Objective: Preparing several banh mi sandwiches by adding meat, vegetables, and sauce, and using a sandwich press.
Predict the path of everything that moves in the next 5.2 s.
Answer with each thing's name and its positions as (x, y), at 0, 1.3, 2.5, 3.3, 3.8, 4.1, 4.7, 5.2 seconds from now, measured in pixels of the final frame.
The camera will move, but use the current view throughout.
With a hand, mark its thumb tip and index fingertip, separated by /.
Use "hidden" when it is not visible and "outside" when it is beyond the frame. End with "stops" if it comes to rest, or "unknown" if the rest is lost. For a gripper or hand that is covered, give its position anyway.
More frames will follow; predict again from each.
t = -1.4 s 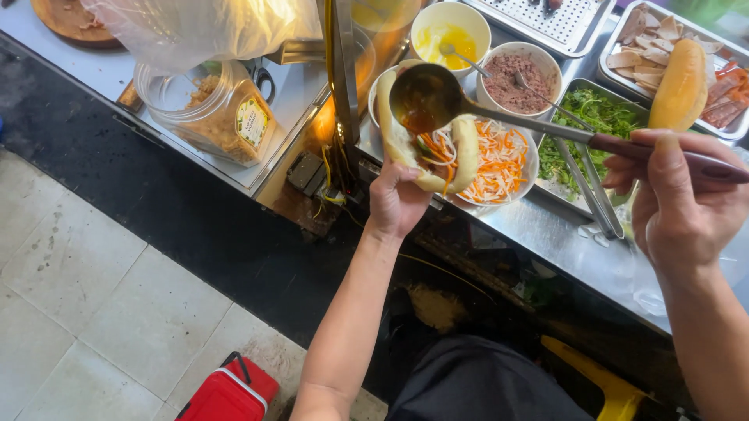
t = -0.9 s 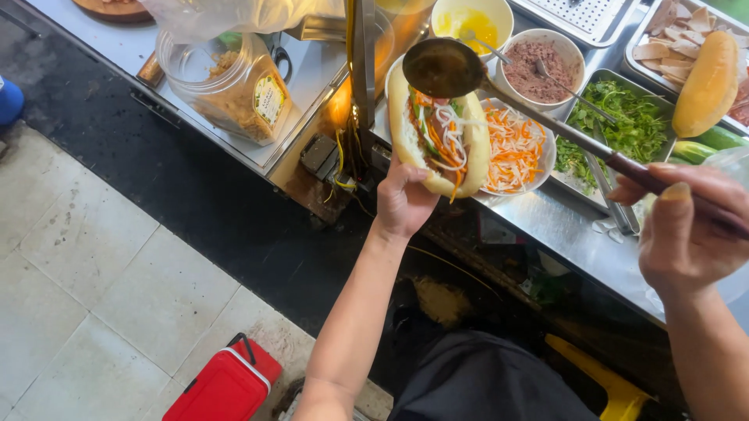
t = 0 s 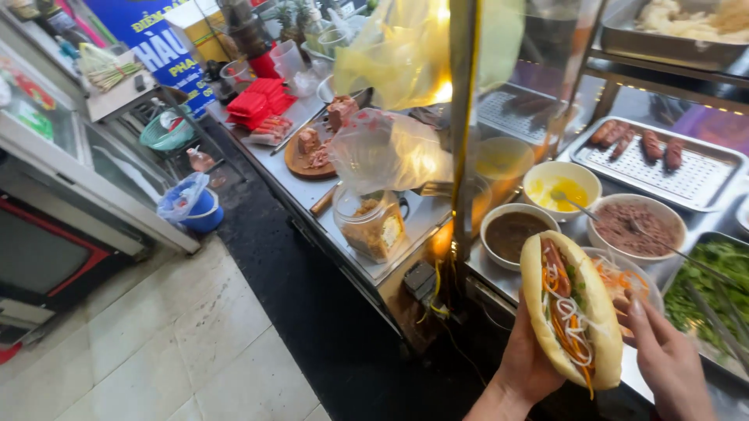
banh mi with pickled vegetables: (569, 310) outside outside hidden hidden hidden hidden hidden
banh mi with meat: outside outside outside outside outside outside (737, 180) outside
left hand: (523, 288)/(577, 277) outside outside outside outside outside (729, 186)/(733, 152) outside
right hand: (633, 309)/(623, 298) outside outside unknown

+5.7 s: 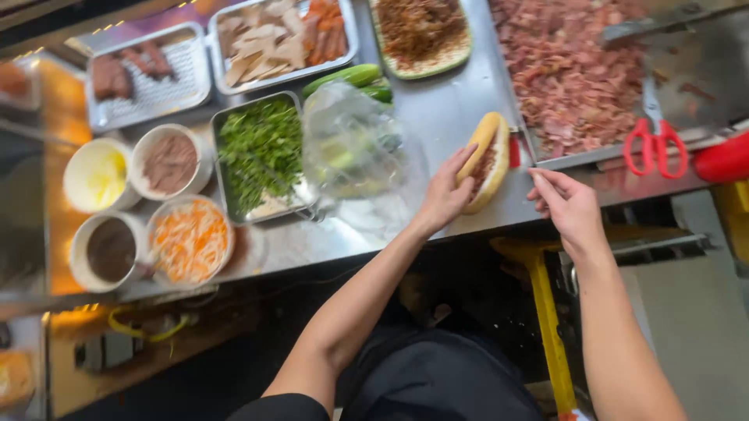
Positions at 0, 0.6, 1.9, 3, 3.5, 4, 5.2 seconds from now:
banh mi with meat: (485, 161) (570, 215) (570, 215) (570, 215) (570, 215) (570, 215) (559, 192)
sandwich press lid: (685, 327) (685, 327) outside outside outside outside outside
metal tongs: (302, 206) (302, 206) outside outside outside (681, 382) (593, 218)
pink sausage slice: hidden hidden outside outside outside outside (636, 205)
pink sausage slice: hidden hidden outside outside outside outside (672, 168)
left hand: (465, 178)/(471, 149) (353, 207)/(363, 207) outside outside outside (622, 374)/(628, 360) (602, 244)/(549, 185)
right hand: (534, 182)/(525, 175) (485, 171)/(472, 160) outside outside outside outside (646, 262)/(648, 244)

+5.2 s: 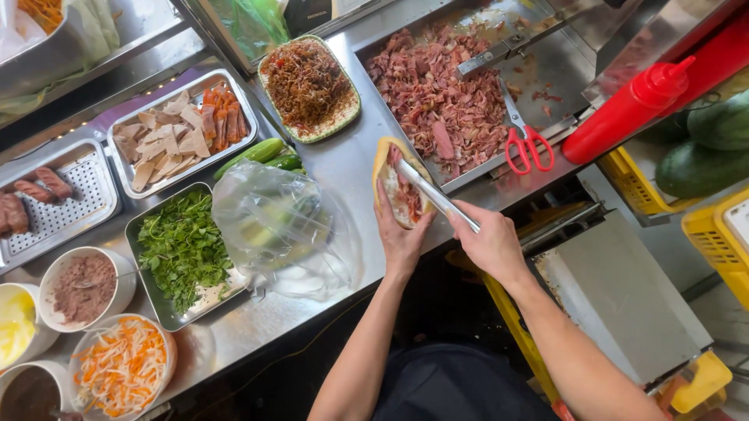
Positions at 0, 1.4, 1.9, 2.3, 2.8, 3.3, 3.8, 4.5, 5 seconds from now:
ladle with brown handle: (64, 415) (64, 415) (64, 415) (64, 415) outside outside outside outside outside
banh mi with meat: (401, 184) (435, 195) (349, 266) (155, 404) outside outside outside outside outside
metal tongs: (437, 195) (438, 132) (393, 180) (397, 192) stops
pink sausage slice: (400, 173) (426, 180) (306, 285) outside outside outside outside outside outside
pink sausage slice: (442, 139) (435, 212) (350, 302) outside outside outside outside outside outside
left hand: (431, 213)/(374, 180) (451, 239)/(391, 187) (309, 299)/(319, 269) outside outside outside outside outside outside
right hand: (453, 215)/(455, 201) (462, 175)/(434, 173) (399, 213)/(408, 197) (227, 331)/(222, 311) outside outside outside outside outside

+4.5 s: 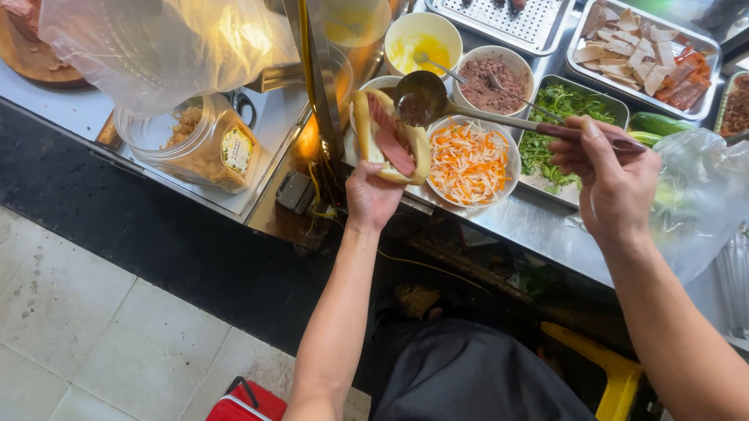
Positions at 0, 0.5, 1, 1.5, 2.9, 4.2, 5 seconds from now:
ladle with brown handle: (515, 122) (534, 116) (551, 149) (455, 132) hidden hidden hidden
banh mi with meat: (392, 137) (431, 130) (421, 121) (400, 165) outside hidden hidden
pink sausage slice: (382, 116) (423, 116) (409, 96) (389, 142) hidden hidden hidden
pink sausage slice: (394, 151) (435, 144) (428, 139) (400, 188) hidden hidden hidden
left hand: (378, 166)/(386, 126) (402, 161)/(423, 111) (401, 152)/(417, 109) (356, 175)/(389, 154) outside outside outside
right hand: (591, 128)/(573, 124) (620, 147)/(602, 137) (642, 201)/(631, 188) (484, 162)/(486, 146) outside outside outside

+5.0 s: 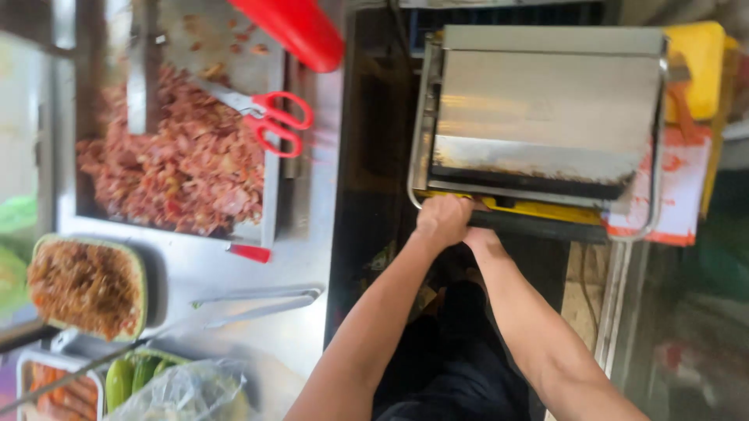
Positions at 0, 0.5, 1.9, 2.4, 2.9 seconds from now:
sandwich press lid: (544, 117) (411, 207) hidden hidden hidden
clear plastic bag: (187, 395) (187, 395) outside (84, 414) hidden
left hand: (462, 221)/(484, 209) (351, 284)/(345, 261) outside outside outside
right hand: (481, 196)/(470, 191) (367, 290)/(352, 281) outside outside unknown

